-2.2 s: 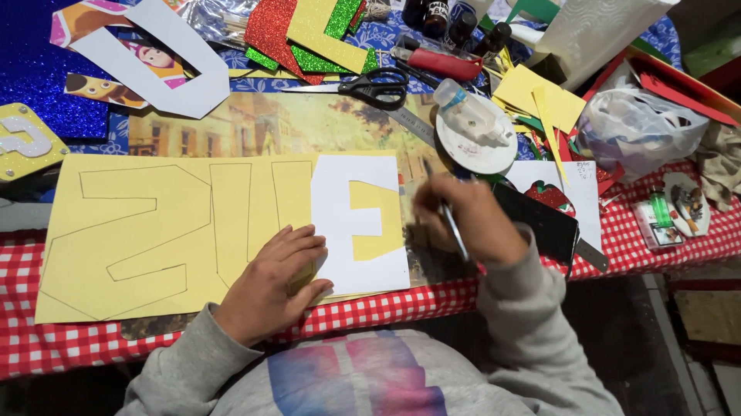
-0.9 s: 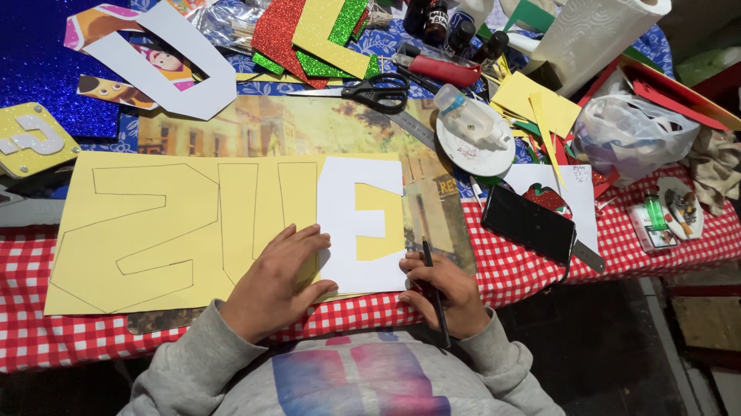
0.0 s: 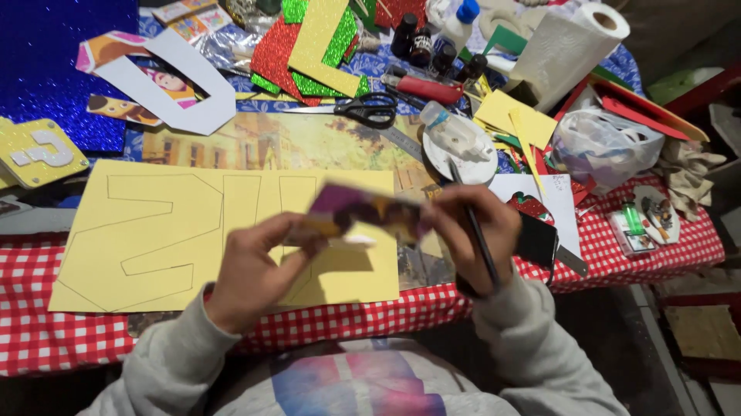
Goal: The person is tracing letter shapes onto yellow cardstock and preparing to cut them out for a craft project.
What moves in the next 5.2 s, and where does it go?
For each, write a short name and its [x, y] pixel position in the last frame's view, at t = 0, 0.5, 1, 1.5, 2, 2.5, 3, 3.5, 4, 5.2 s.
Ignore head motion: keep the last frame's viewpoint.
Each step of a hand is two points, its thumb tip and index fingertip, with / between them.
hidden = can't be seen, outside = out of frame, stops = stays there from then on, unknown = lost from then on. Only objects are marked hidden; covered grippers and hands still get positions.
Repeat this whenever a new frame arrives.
paper letter E template: [361, 216] [278, 194] [271, 177] [269, 171] [290, 217] [309, 244] [313, 248] [316, 250] [317, 248] [234, 171]
black pen: [475, 231] [411, 177] [417, 173] [425, 169] stops
black-handled scissors: [347, 110] [347, 110] [357, 97] [354, 94] [410, 157] [404, 221] [400, 220] [399, 223] [396, 224] [393, 249]
left hand: [322, 255]/[321, 227] [261, 188]/[264, 180] [247, 172]/[251, 167] [247, 171]/[247, 167] [264, 216]/[266, 208] [286, 239]/[287, 236] [290, 241]/[294, 235] [292, 243]/[296, 241] [293, 242]/[297, 237] [209, 178]/[204, 173]
right hand: [430, 210]/[436, 201] [418, 185]/[405, 171] [386, 121]/[371, 101] [385, 101]/[378, 97] [397, 212]/[397, 206] [398, 278]/[378, 267] [391, 275]/[376, 267] [390, 272]/[376, 268] [387, 272]/[377, 271] [406, 280]/[377, 282]

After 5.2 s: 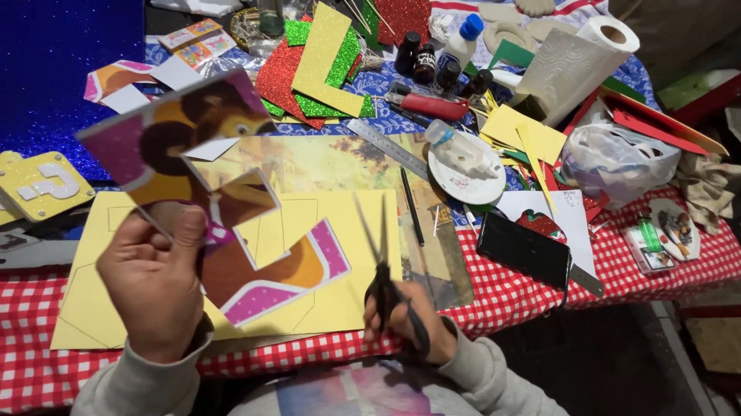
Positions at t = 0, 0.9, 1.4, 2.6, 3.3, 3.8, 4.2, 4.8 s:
paper letter E template: [222, 208] [217, 209] [217, 208] [212, 225] [219, 229] [224, 230] [224, 231] [228, 221]
black-handled scissors: [383, 280] [362, 300] [361, 298] [369, 280] stops
left hand: [197, 217]/[192, 212] [195, 219]/[186, 221] [195, 221]/[188, 226] [184, 236]/[176, 229] [195, 237]/[193, 233] [198, 240]/[197, 237] [199, 240]/[200, 237] [198, 236]/[205, 229]
right hand: [398, 311]/[371, 311] [365, 344]/[365, 338] [359, 342]/[367, 338] [403, 305]/[405, 274] [453, 213]/[456, 210] [363, 231]/[359, 217] [349, 224]/[357, 214] [471, 215]/[449, 190]

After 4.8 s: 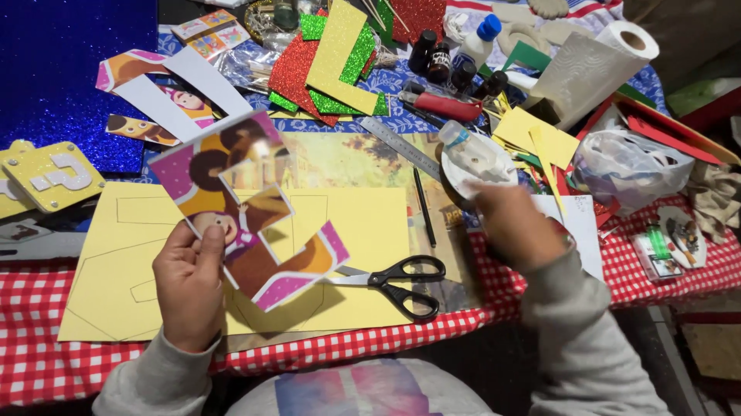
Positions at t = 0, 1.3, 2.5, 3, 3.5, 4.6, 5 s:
paper letter E template: [249, 215] [356, 280] [363, 251] [351, 248] stops
black-handled scissors: [382, 280] [350, 154] stops
left hand: [219, 229]/[226, 222] [316, 251]/[323, 243] [341, 318]/[339, 260] [337, 314]/[336, 264] [337, 310]/[340, 267] stops
right hand: [485, 218]/[465, 193] [363, 169]/[364, 144] [402, 198]/[407, 185] [395, 188]/[399, 185] stops

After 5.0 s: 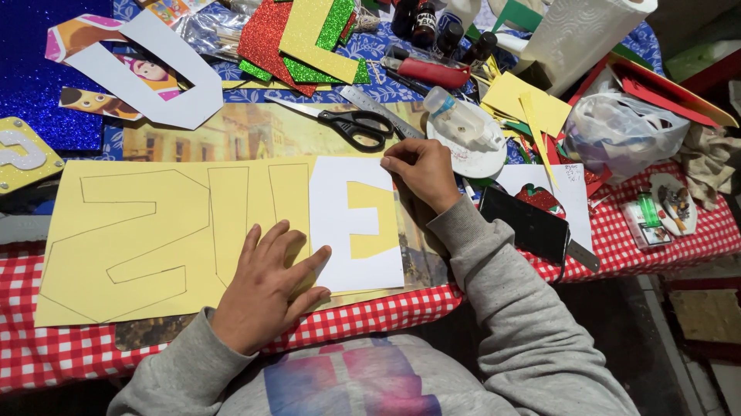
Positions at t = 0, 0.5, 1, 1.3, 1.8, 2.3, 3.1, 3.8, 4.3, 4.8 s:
left hand: [325, 293]/[326, 251] [325, 294]/[326, 252] [324, 293]/[326, 251] [324, 294]/[325, 250] [323, 294]/[326, 253] [318, 283]/[326, 256] [320, 285]/[325, 254] [320, 287]/[326, 254] [321, 291]/[324, 254] [366, 235]/[363, 190]
right hand: [386, 160]/[388, 156] [385, 160]/[389, 154] [391, 202]/[384, 186] [387, 202]/[382, 183] [387, 201]/[385, 186] [386, 201]/[383, 186] [386, 277]/[383, 181] stops

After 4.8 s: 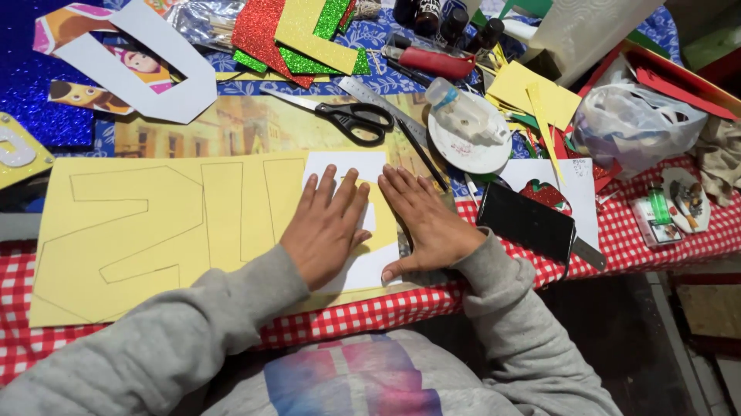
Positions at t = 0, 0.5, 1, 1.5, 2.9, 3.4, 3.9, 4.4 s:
left hand: [366, 235]/[363, 188] [374, 245]/[353, 183] [379, 261]/[373, 194] [379, 261]/[382, 201] [378, 258]/[368, 190] [381, 255]/[357, 186] stops
right hand: [385, 280]/[383, 179] [395, 236]/[397, 165] [410, 206]/[400, 169] [401, 215]/[399, 173] [390, 228]/[394, 171] [378, 261]/[373, 182] [380, 263]/[373, 183] [430, 176]/[426, 162]

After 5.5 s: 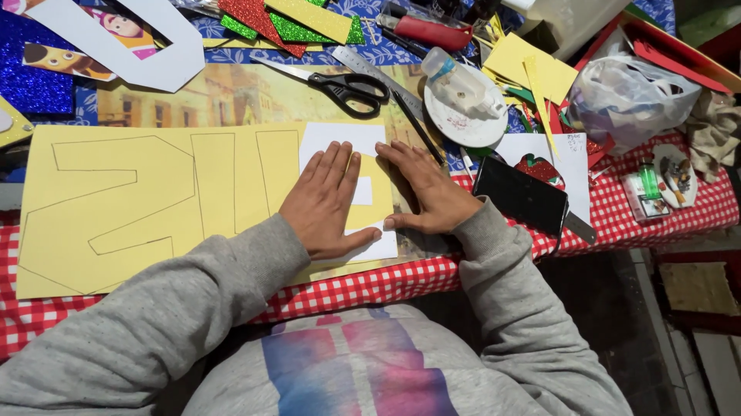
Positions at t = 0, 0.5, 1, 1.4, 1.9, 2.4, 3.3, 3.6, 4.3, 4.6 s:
left hand: [376, 233]/[351, 154] [377, 232]/[351, 154] [378, 229]/[356, 152] [380, 232]/[353, 154] [341, 250]/[353, 169] [322, 237]/[354, 194] [322, 246]/[353, 195] [337, 249]/[357, 198] [398, 223]/[353, 167] [395, 223]/[352, 168]

